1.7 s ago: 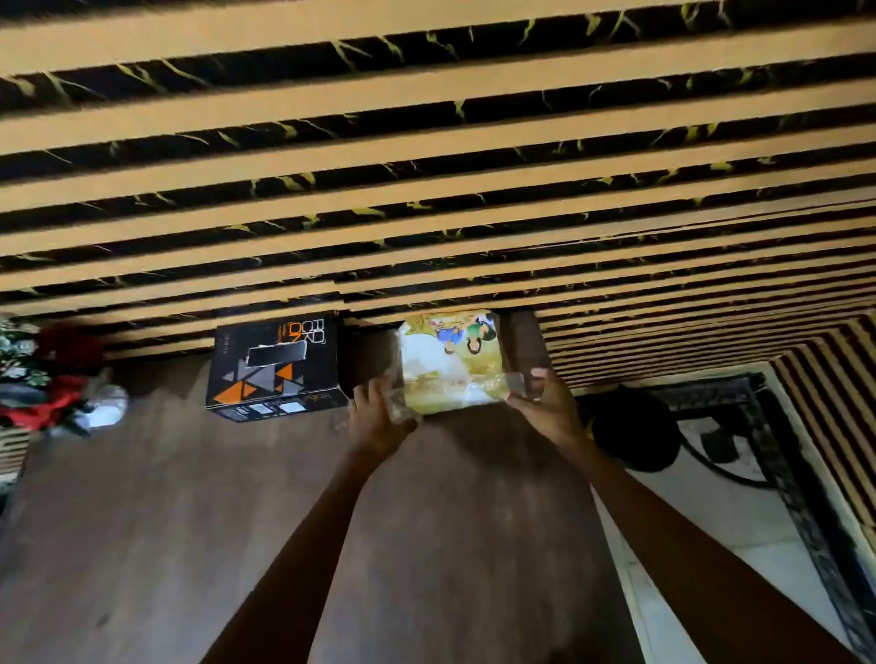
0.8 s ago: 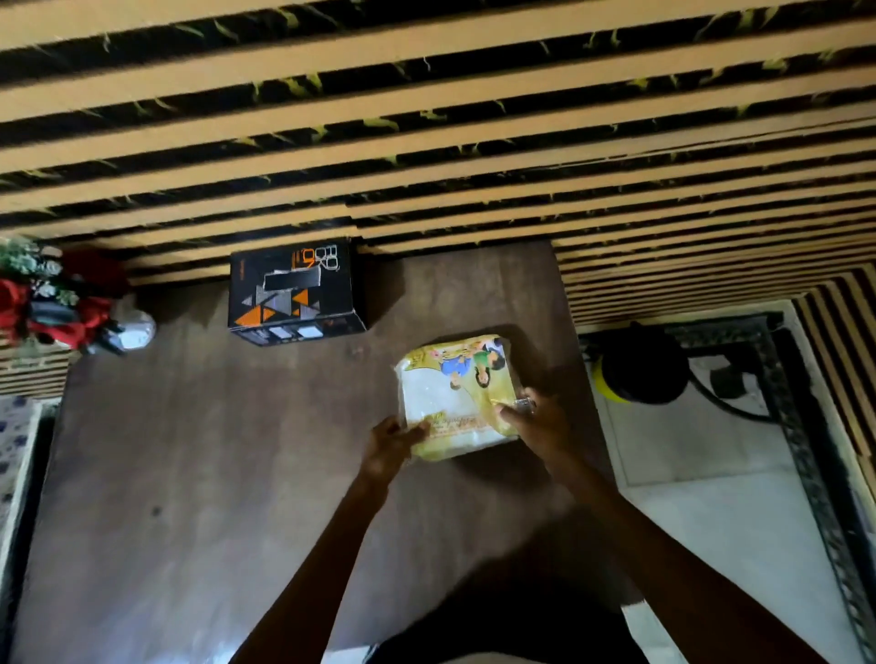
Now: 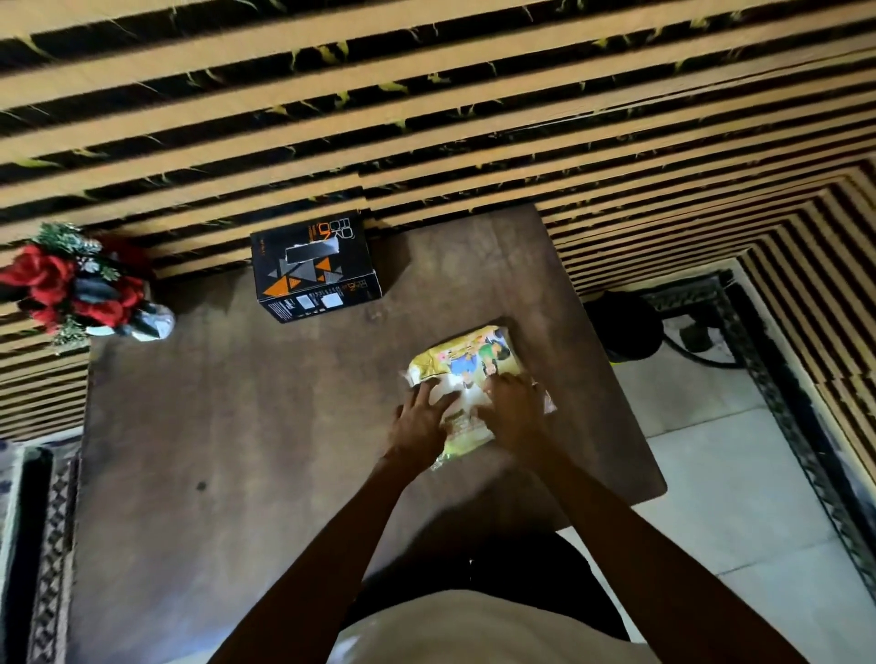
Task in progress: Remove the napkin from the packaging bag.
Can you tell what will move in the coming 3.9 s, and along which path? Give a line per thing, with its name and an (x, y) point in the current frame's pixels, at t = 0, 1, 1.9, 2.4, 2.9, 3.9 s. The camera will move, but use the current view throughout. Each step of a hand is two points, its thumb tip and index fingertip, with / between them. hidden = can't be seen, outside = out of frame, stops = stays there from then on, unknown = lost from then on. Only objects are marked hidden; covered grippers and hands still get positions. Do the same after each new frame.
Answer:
clear and yellow plastic packaging bag: (468, 387) (493, 393) (496, 392) (488, 382) (495, 385) (500, 368)
stack of white napkins with orange border: (463, 381) (479, 392) (486, 384) (479, 377) (484, 388) (575, 455)
left hand: (445, 428)/(457, 389) (501, 461)/(500, 465) (518, 425)/(506, 426) (438, 370)/(423, 357) (426, 388)/(429, 389) (435, 387)/(428, 393)
right hand: (473, 412)/(487, 394) (580, 437)/(569, 434) (526, 410)/(526, 409) unknown

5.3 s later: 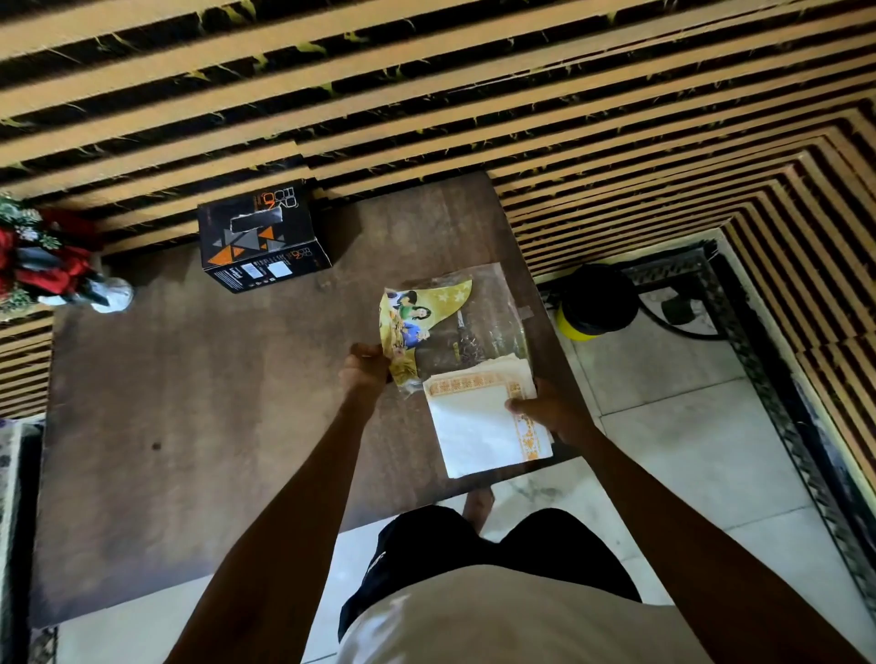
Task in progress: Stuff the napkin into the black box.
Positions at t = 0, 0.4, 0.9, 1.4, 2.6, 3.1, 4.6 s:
black box with orange and grey triangles: (263, 235) (263, 235) (263, 235) (264, 263) (281, 414) (283, 412) (246, 422)
left hand: (389, 355)/(385, 353) (358, 353)/(355, 346) (208, 256)/(183, 255) (213, 290)/(209, 278) (306, 458)/(275, 365) (304, 456)/(277, 367) (334, 473)/(319, 373)
right hand: (504, 409)/(508, 402) (459, 335)/(464, 328) (281, 241)/(309, 231) (268, 288)/(307, 257) (327, 403)/(326, 398) (329, 396)/(332, 392) (495, 425)/(496, 422)

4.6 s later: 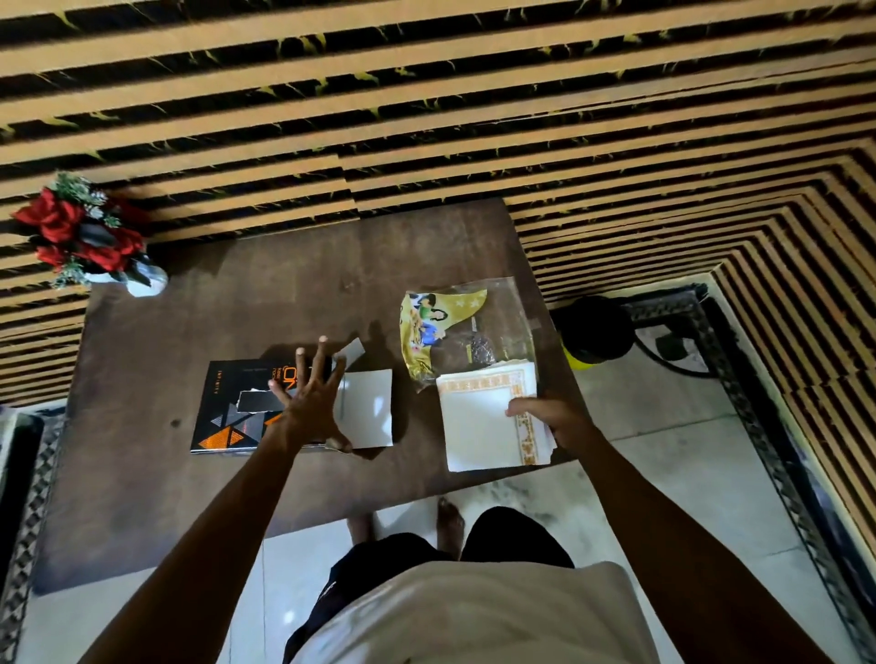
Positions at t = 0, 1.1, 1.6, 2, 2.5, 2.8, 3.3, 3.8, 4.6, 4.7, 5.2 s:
stack of white napkins with orange border: (494, 416) (385, 413) (374, 407) (372, 417) (367, 422) (367, 417) (356, 423) (347, 424) hidden hidden hidden
black box with orange and grey triangles: (267, 404) (248, 409) (250, 410) (251, 411) (250, 411) stops
left hand: (350, 453)/(342, 360) (325, 460)/(326, 366) (338, 436)/(326, 363) (315, 434)/(330, 376) (318, 429)/(326, 370) (319, 437)/(327, 371) (307, 449)/(308, 366) (280, 465)/(290, 367) (269, 469)/(276, 369) (264, 464)/(263, 368) (306, 466)/(298, 371)
right hand: (505, 418)/(505, 416) (424, 414)/(413, 402) (385, 409)/(386, 411) (382, 418)/(391, 393) (369, 429)/(370, 417) (365, 415)/(379, 403) (361, 397)/(359, 404) (352, 437)/(357, 425) (295, 426)/(286, 416) (311, 440)/(299, 424) (375, 412)/(372, 407)

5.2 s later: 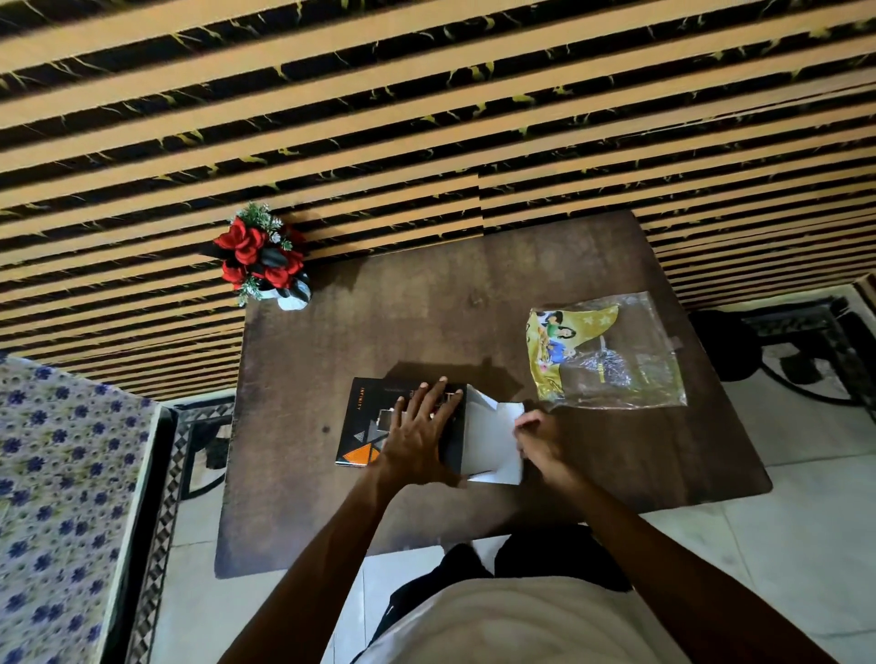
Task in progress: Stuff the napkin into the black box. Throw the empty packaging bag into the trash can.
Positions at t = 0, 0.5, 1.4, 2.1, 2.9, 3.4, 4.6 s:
clear and yellow plastic packaging bag: (604, 353) (604, 353) (604, 353) (604, 353) (604, 353) (604, 353) (673, 327)
black box with orange and grey triangles: (401, 426) (413, 422) (380, 406) (356, 375) (391, 221) (386, 205) (475, 238)
left hand: (465, 483)/(452, 388) (467, 458)/(473, 393) (410, 420)/(396, 377) (354, 391)/(342, 375) (384, 254)/(377, 232) (412, 264)/(404, 244) (704, 331)/(683, 315)
right hand: (520, 432)/(517, 427) (508, 444)/(510, 440) (454, 407)/(461, 394) (433, 396)/(443, 372) (450, 253)/(459, 245) (481, 289)/(486, 281) (742, 321)/(754, 312)

